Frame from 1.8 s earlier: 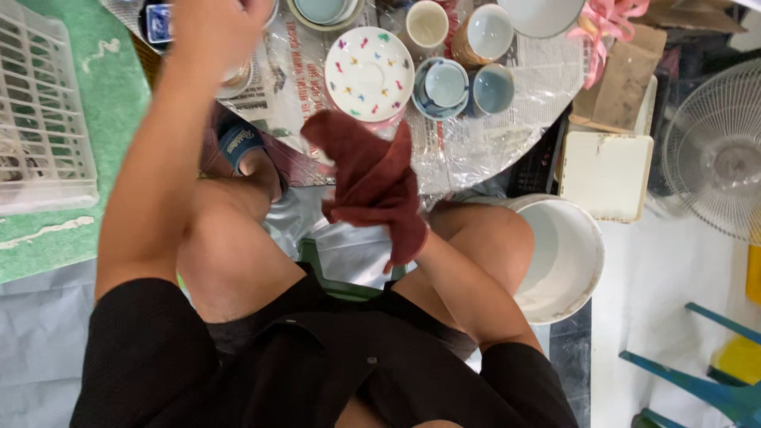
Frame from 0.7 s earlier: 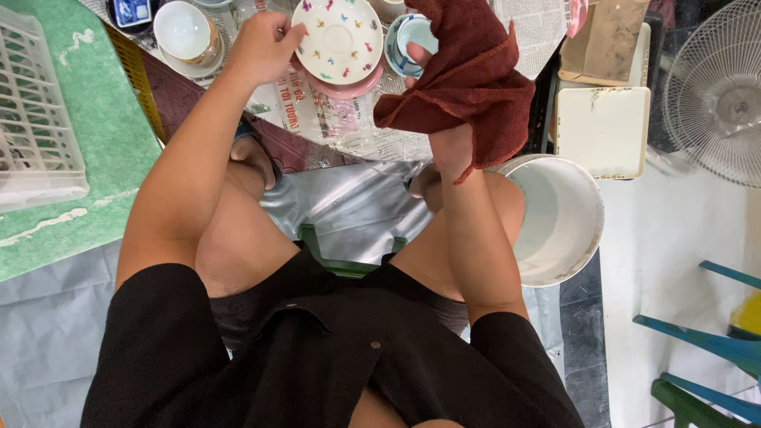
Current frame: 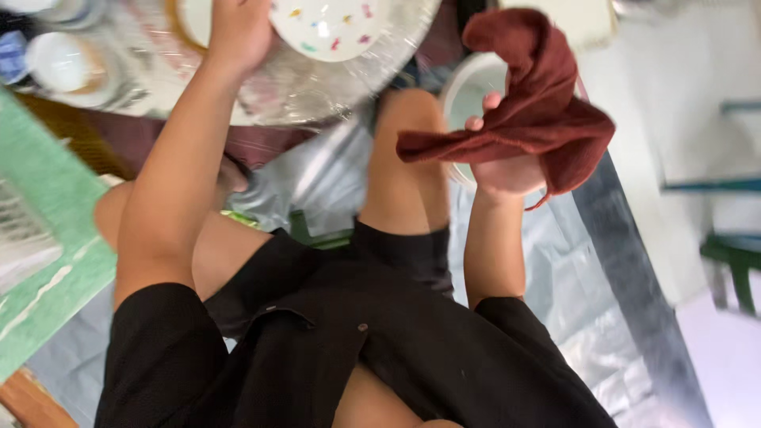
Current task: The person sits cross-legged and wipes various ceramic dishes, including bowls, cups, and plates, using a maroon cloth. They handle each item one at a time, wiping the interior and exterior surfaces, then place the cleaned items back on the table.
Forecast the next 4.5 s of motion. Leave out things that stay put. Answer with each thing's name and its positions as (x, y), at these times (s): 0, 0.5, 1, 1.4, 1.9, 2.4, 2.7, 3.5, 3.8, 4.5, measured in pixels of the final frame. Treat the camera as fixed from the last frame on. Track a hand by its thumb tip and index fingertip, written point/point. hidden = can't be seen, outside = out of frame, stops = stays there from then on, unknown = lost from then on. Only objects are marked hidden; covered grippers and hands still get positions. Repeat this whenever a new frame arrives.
maroon cloth: (533, 109) (565, 211) (587, 128) (340, 58) (259, 64) (241, 81) (235, 77) (248, 82) (243, 111) (311, 130)
white saucer with colorful butterfly pattern: (329, 14) (559, 91) (498, 85) (356, 21) (245, 95) (180, 97) (197, 105) (192, 114) (203, 86) (218, 123)
left hand: outside/(277, 7) (534, 94)/(560, 80) (460, 46)/(470, 20) (296, 45)/(307, 39) (221, 78)/(220, 46) (127, 70)/(159, 88) (182, 72)/(200, 77) (179, 87)/(182, 50) (162, 73)/(183, 85) (161, 146)/(187, 114)
right hand: (572, 122)/(538, 79) (600, 223)/(592, 178) (541, 143)/(523, 139) (342, 120)/(333, 42) (288, 108)/(250, 45) (296, 102)/(257, 81) (246, 137)/(213, 74) (258, 156)/(223, 93) (284, 131)/(234, 122) (301, 150)/(305, 93)

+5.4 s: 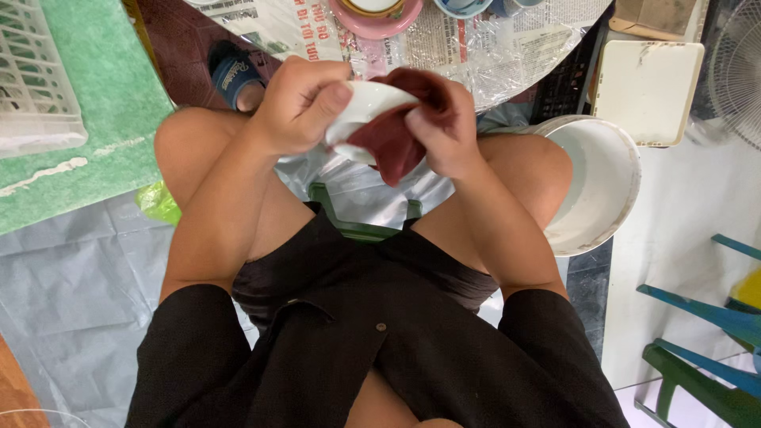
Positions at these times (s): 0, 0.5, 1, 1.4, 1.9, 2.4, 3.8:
maroon cloth: (402, 125) (400, 164) (413, 119) (396, 121) (423, 123) (404, 161) (373, 99)
white saucer with colorful butterfly pattern: (366, 117) (377, 109) (363, 100) (362, 115) (385, 97) (366, 125) (334, 60)
left hand: (347, 92)/(320, 106) (281, 66)/(338, 65) (344, 112)/(337, 75) (347, 100)/(313, 104) (302, 60)/(330, 71) (299, 58)/(332, 98) (279, 74)/(330, 39)
right hand: (411, 117)/(411, 79) (414, 151)/(434, 122) (383, 140)/(404, 99) (359, 133)/(401, 93) (405, 128)/(445, 101) (359, 183)/(358, 151) (360, 126)/(355, 121)

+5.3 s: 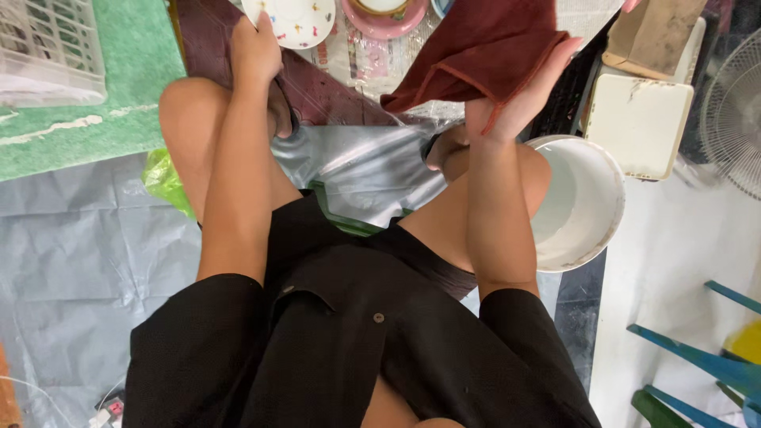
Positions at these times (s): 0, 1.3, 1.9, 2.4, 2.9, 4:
maroon cloth: (482, 53) (497, 56) (505, 36) (517, 37) (512, 40) (509, 41)
white saucer with colorful butterfly pattern: (291, 12) (303, 22) outside stops
left hand: (263, 11)/(268, 28) (301, 53)/(247, 10) (403, 46)/outside unknown
right hand: (574, 50)/(532, 2) (584, 54)/(545, 6) (580, 47)/(544, 16) (600, 43)/(542, 8) (591, 42)/(542, 5) (585, 38)/(544, 4)

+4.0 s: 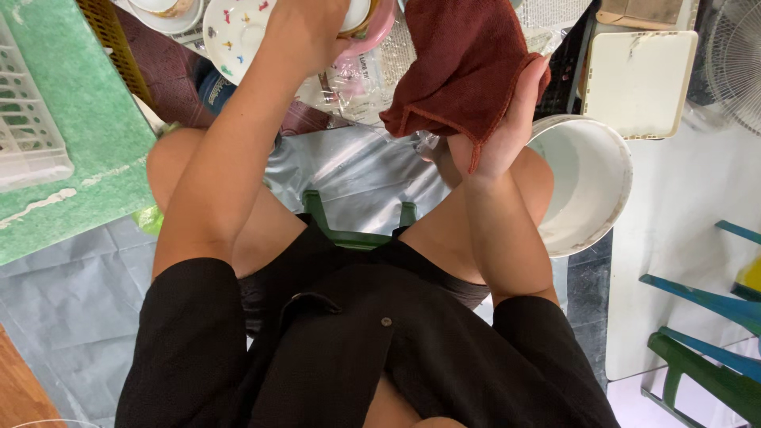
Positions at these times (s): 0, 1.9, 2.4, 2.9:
right hand: (545, 64)/(497, 26) (547, 80)/(497, 40) (548, 74)/(500, 39) (546, 71)/(498, 36)

